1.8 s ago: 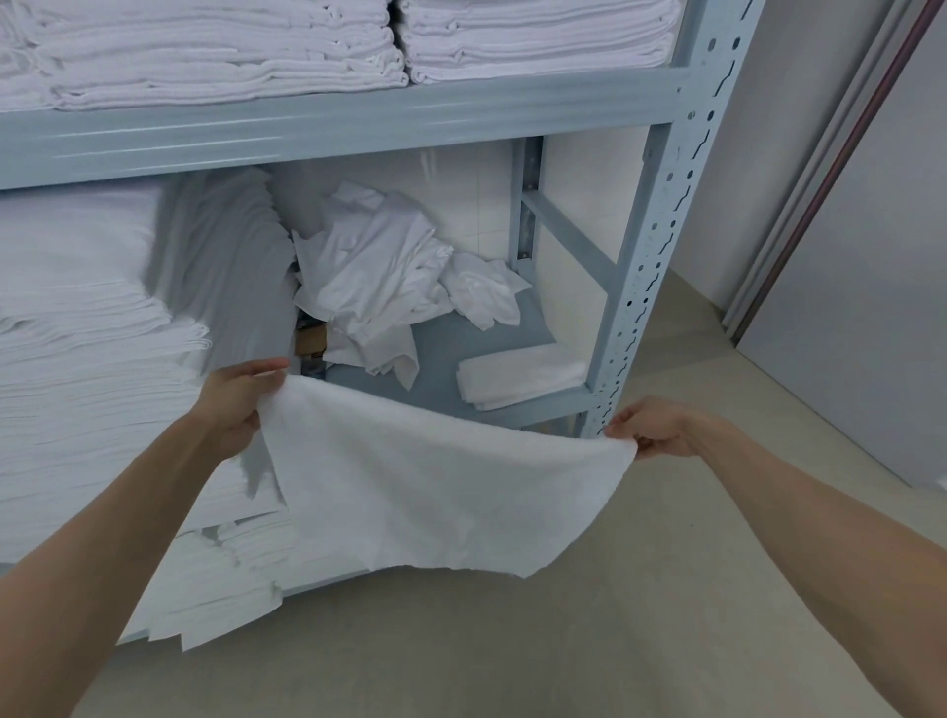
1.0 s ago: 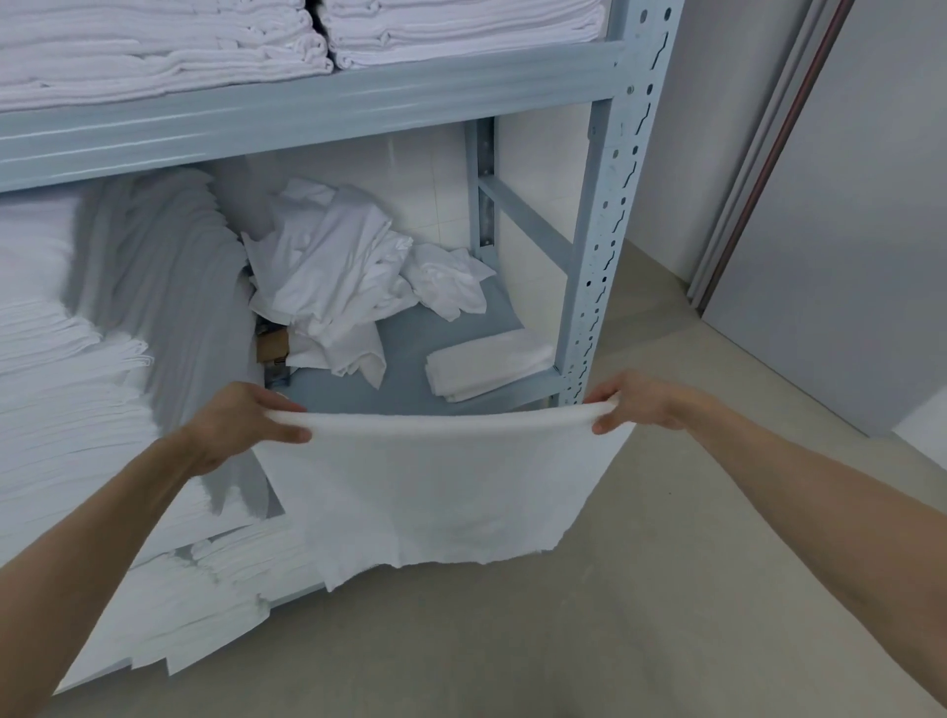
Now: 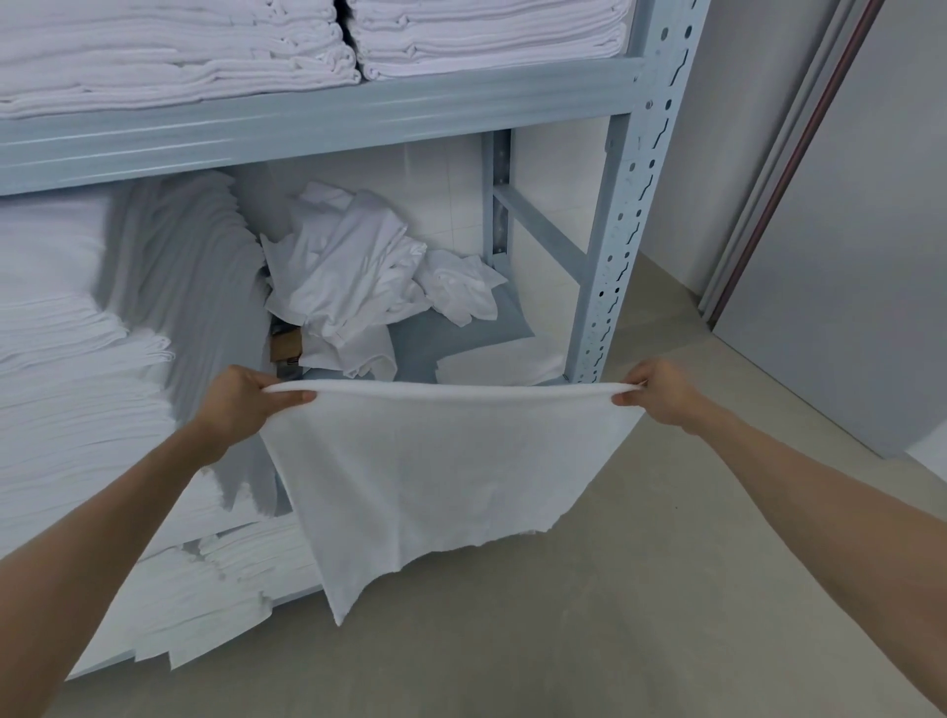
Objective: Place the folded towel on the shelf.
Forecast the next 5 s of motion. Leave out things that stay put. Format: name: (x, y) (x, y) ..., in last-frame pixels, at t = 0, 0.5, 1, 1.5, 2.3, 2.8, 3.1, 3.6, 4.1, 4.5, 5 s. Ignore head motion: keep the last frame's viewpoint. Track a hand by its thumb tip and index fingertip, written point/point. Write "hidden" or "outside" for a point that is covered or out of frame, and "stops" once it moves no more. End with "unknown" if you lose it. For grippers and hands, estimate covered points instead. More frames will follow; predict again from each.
white towel: (441, 466) (436, 482) (455, 476) (506, 530) (552, 500) (547, 504) (566, 458) (562, 409) (591, 416) (534, 452) (508, 433)
left hand: (314, 396)/(297, 404) (297, 408)/(282, 423) (310, 425)/(296, 441) (494, 402)/(473, 423) (572, 417)/(553, 423) (504, 397)/(523, 408) (517, 386)/(542, 382) (522, 339)/(513, 315) (550, 401)/(553, 394) (526, 346)/(527, 361) (461, 336)/(464, 349)
right hand: (615, 404)/(631, 406) (608, 398)/(607, 391) (602, 396)/(599, 406) (503, 405)/(505, 410) (543, 396)/(566, 392) (611, 445)/(643, 445) (637, 409)/(649, 378) (549, 324)/(574, 325) (562, 250)/(624, 256) (572, 407)/(574, 427) (599, 370)/(562, 383)

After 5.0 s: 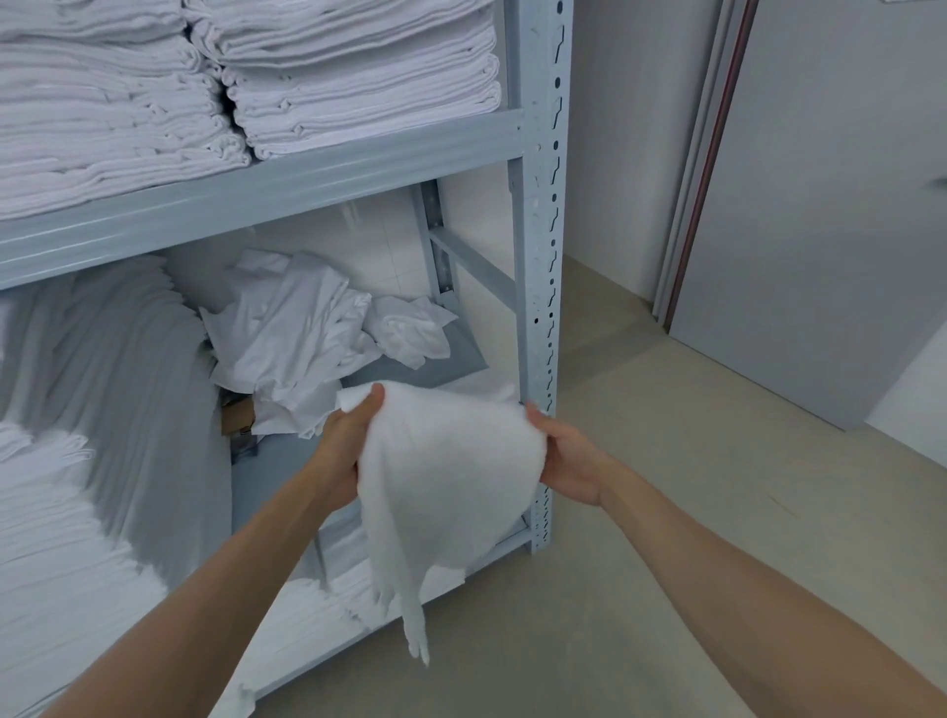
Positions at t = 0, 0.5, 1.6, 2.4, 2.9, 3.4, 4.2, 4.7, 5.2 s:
white towel: (448, 477) (457, 464) (464, 479) (488, 466) (477, 418) (488, 399) (456, 419) (427, 374) (447, 388)
left hand: (385, 389)/(393, 400) (372, 382)/(341, 385) (372, 360)/(397, 386) (425, 445)/(430, 439) (388, 384)/(396, 379) (412, 413)/(431, 409) (376, 402)/(414, 417) (385, 380)/(386, 383) (410, 396)/(406, 399)
right hand: (528, 400)/(499, 417) (522, 364)/(542, 357) (526, 423)/(508, 434) (554, 441)/(537, 440) (567, 393)/(555, 378) (564, 384)/(547, 384) (507, 398)/(498, 402) (472, 356)/(466, 359) (480, 363)/(488, 367)

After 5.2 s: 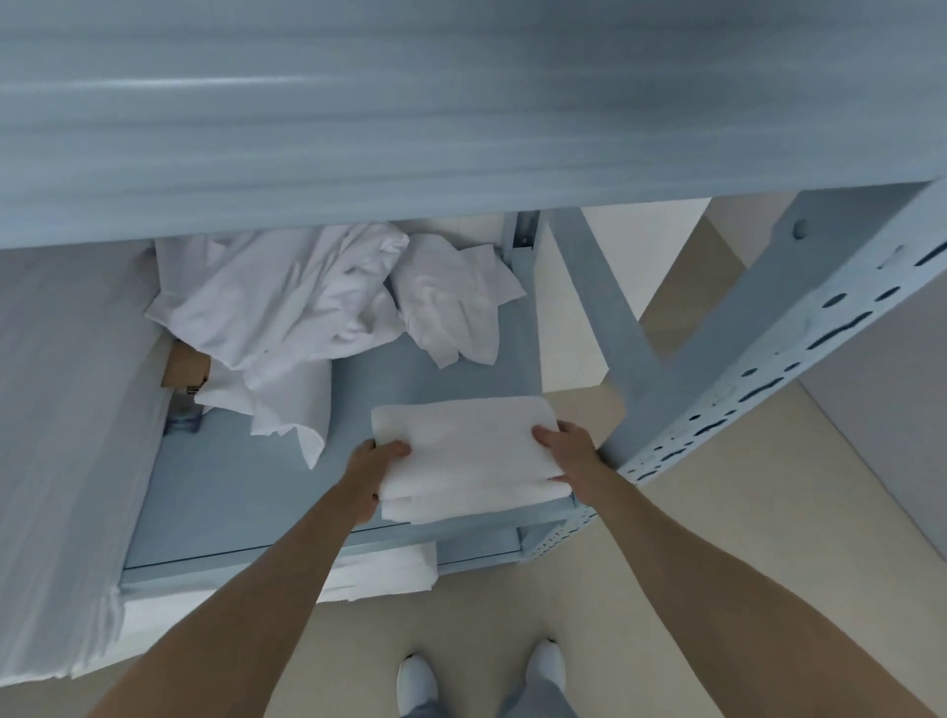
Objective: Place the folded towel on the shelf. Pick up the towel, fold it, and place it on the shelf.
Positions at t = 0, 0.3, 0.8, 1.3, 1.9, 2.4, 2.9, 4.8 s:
white towel: (453, 298) (453, 298) (453, 298) (453, 298) (453, 298) (453, 298) (453, 298) (172, 515)
left hand: (410, 453)/(405, 446) (409, 452)/(406, 442) (468, 470)/(464, 415) (468, 476)/(459, 420) (414, 427)/(403, 414) (347, 419)/(351, 410) (377, 375)/(376, 361) unknown
right hand: (532, 428)/(542, 425) (541, 428)/(556, 419) (487, 450)/(499, 408) (489, 453)/(500, 411) (472, 417)/(478, 392) (437, 402)/(435, 373) (442, 362)/(428, 332) (223, 463)/(199, 466)

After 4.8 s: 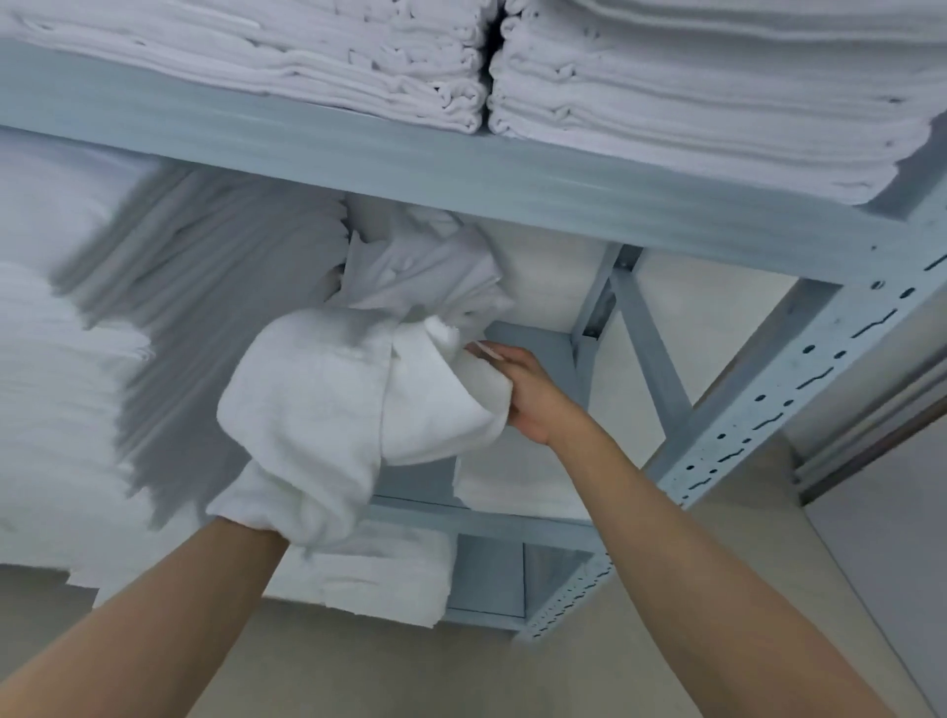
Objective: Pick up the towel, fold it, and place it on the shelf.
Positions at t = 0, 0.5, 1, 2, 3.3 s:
white towel: (355, 415) (433, 606) (453, 582) (425, 613) (404, 547)
right hand: (466, 353)/(449, 354) (564, 490)/(574, 564) (560, 385)/(635, 484) (522, 490)/(553, 526) (418, 559)/(452, 545)

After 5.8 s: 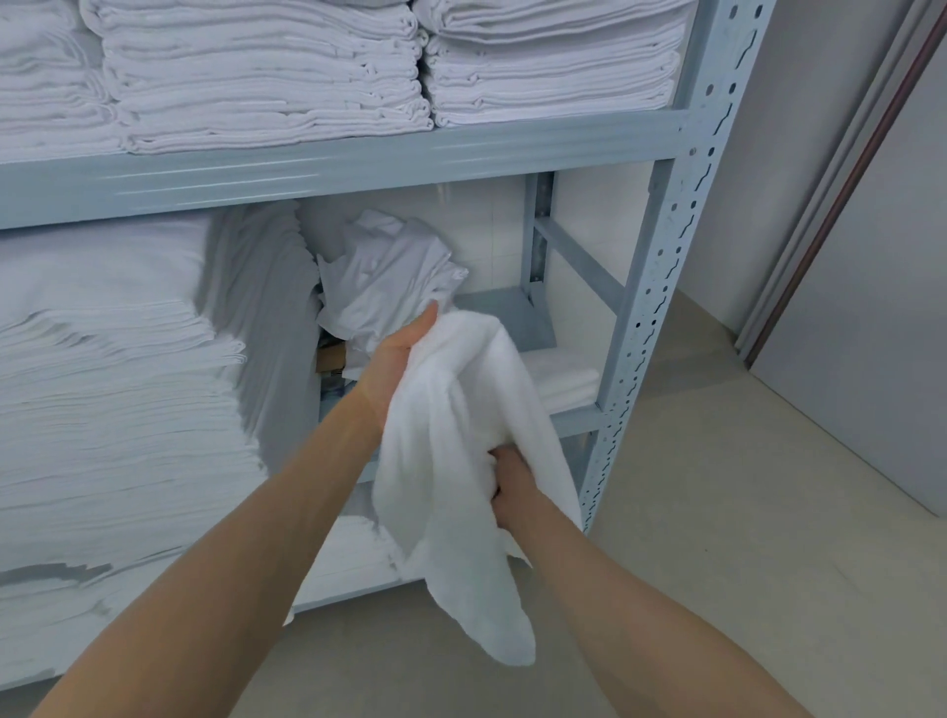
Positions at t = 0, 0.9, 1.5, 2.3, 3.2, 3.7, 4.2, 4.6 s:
white towel: (462, 459) (495, 456) (500, 473) (496, 480) (522, 491) (549, 528) (562, 554) (587, 538)
left hand: (444, 307)/(486, 330) (348, 337)/(363, 344) (328, 349)/(320, 362) (335, 387)/(323, 387) (382, 414)/(361, 422) (416, 435)/(401, 452) (558, 427)/(534, 451) (587, 429)/(568, 460)
right hand: (479, 448)/(467, 449) (688, 390)/(682, 400) (677, 373)/(674, 367) (678, 397)/(684, 396) (684, 444)/(723, 457) (671, 445)/(699, 461) (572, 446)/(585, 464) (598, 463)/(581, 461)

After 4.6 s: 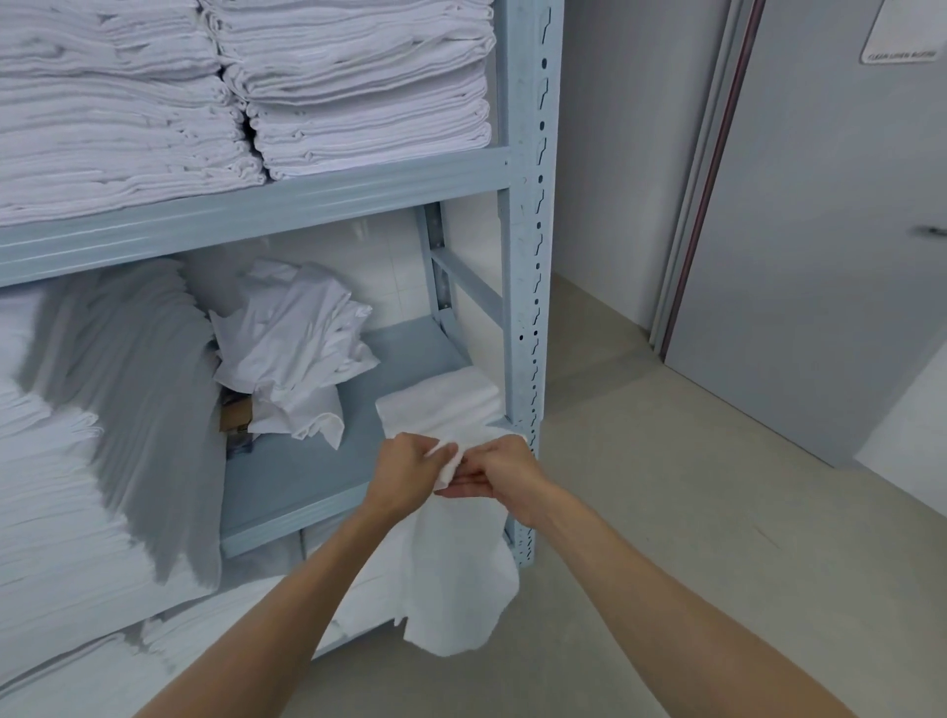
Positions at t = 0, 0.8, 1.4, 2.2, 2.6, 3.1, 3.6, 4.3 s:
white towel: (456, 548) (503, 559) (475, 487) (476, 533) (478, 501) (469, 548) (524, 505) (501, 478)
left hand: (450, 443)/(427, 476) (457, 456)/(484, 440) (379, 439)/(383, 421) (382, 451)/(394, 429) (399, 452)/(412, 433) (397, 455)/(412, 438) (447, 436)/(466, 409) (494, 526)/(470, 505)
right hand: (461, 473)/(446, 475) (491, 482)/(508, 457) (523, 420)/(548, 411) (565, 466)/(554, 446) (553, 475)/(560, 456) (565, 515)/(550, 492) (485, 474)/(470, 410) (469, 379)/(496, 363)

